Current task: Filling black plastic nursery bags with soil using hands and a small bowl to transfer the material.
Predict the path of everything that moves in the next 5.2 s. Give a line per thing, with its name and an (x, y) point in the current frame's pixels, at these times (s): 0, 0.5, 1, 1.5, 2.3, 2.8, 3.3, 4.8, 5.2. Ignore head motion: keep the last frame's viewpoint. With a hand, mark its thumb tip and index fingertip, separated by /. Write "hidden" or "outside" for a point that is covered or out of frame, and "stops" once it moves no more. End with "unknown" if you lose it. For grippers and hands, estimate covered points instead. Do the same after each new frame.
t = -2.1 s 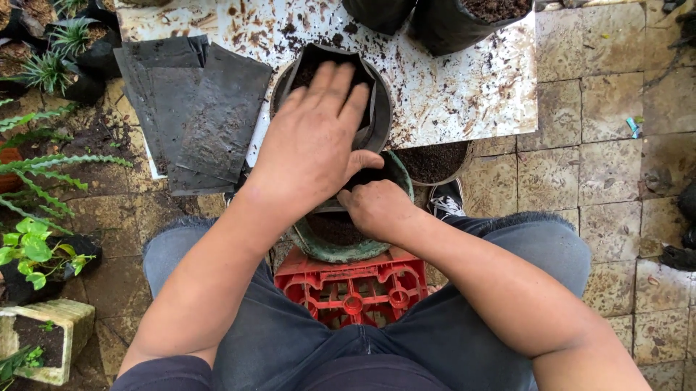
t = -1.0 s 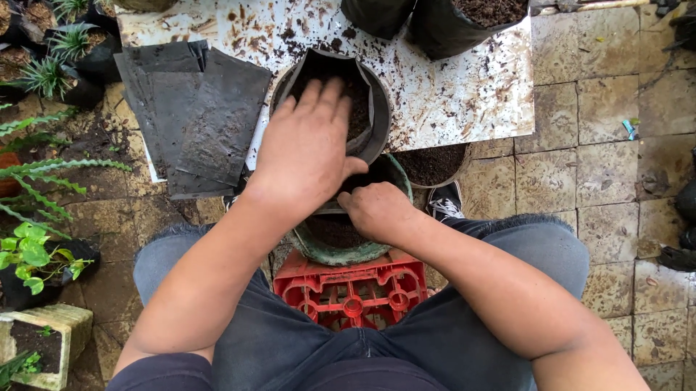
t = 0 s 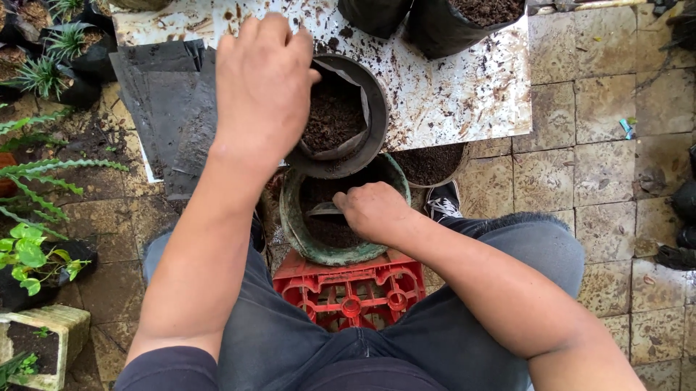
small dark bowl: (326, 206) (326, 206) (327, 208) (326, 208) (343, 183) (322, 193) (311, 190) hidden (371, 176)
left hand: (316, 68)/(300, 59) (310, 47)/(292, 71) (369, 159)/(335, 142) (362, 157)/(348, 128) (318, 225)/(319, 225) (285, 198)/(279, 202) (283, 198)/(278, 200) (293, 182)/(288, 170) (292, 179)/(287, 168)
right hand: (358, 209)/(351, 207) (357, 206)/(352, 207) (347, 202)/(350, 205) (342, 200)/(351, 205) (363, 186)/(364, 185) (333, 197)/(325, 187) (313, 188)/(308, 190) (358, 179)/(362, 183) (323, 176)/(328, 182)

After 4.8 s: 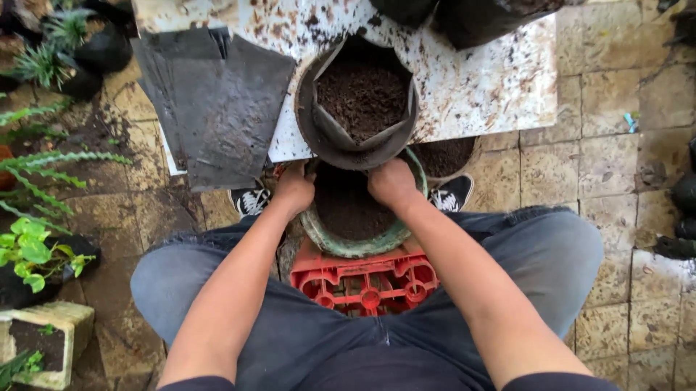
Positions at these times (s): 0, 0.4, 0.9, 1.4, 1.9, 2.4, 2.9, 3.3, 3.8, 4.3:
small dark bowl: hidden (386, 167) (371, 176) (387, 167) (393, 164) (380, 175) (367, 185) (383, 172) (398, 164) hidden
right hand: (374, 170)/(377, 174) (338, 167)/(342, 173) (336, 194)/(341, 195) (395, 186)/(397, 171) (402, 178)/(402, 153) (361, 159)/(363, 164) (331, 210)/(336, 212) (391, 187)/(390, 174) (398, 188)/(405, 179) (400, 181)/(402, 173)

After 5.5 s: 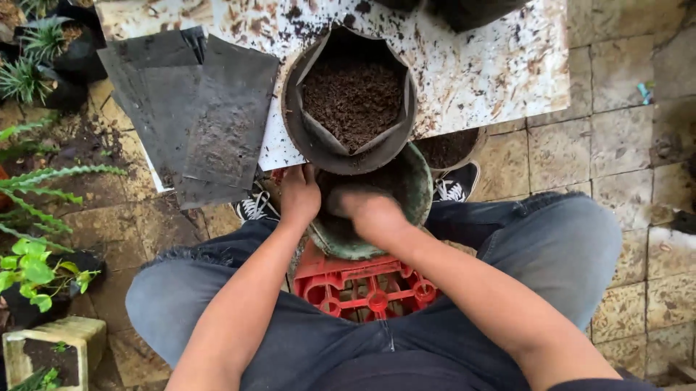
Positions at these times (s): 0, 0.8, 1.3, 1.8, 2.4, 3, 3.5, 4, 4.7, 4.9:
small dark bowl: (350, 198) hidden hidden (392, 173) (350, 180) (363, 185) (374, 189) (384, 173) (388, 187) (401, 169)
left hand: (305, 165)/(300, 152) (306, 172)/(300, 160) (305, 171)/(299, 160) (305, 166)/(302, 157) (301, 167)/(307, 164) (307, 158)/(310, 159) (307, 162)/(304, 157) stops
right hand: (354, 207)/(350, 207) (388, 176)/(386, 181) (367, 174)/(369, 185) (334, 175)/(339, 185) (364, 187)/(361, 183) (326, 186)/(329, 187) (347, 216)/(347, 211) (385, 182)/(386, 174) (401, 208)/(398, 176) (404, 199)/(413, 168)

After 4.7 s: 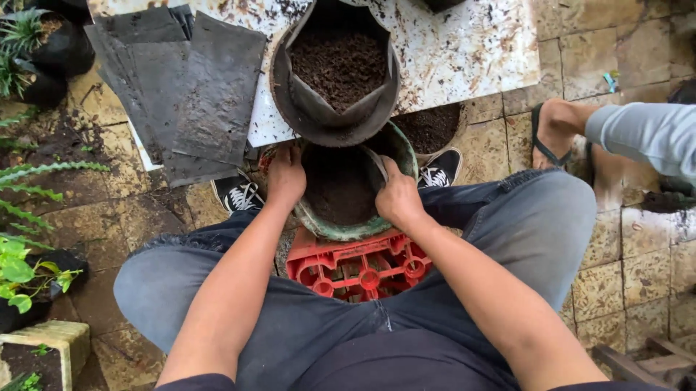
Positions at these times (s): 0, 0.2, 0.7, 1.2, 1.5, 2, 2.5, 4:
small dark bowl: (375, 167) (387, 149) (360, 160) (334, 171) (372, 156) (379, 168) (388, 172) (482, 100)
left hand: (293, 147)/(292, 142) (299, 148)/(288, 143) (298, 152)/(287, 145) (296, 153)/(284, 140) (307, 166)/(293, 160) (352, 207)/(333, 186) (367, 189)/(354, 151) (359, 192)/(368, 175)
right hand: (388, 186)/(384, 157) (391, 178)/(399, 148) (388, 163)/(387, 149) (344, 185)/(336, 180) (385, 170)/(375, 154) (388, 177)/(387, 155) (394, 164)/(393, 147) (514, 90)/(508, 69)

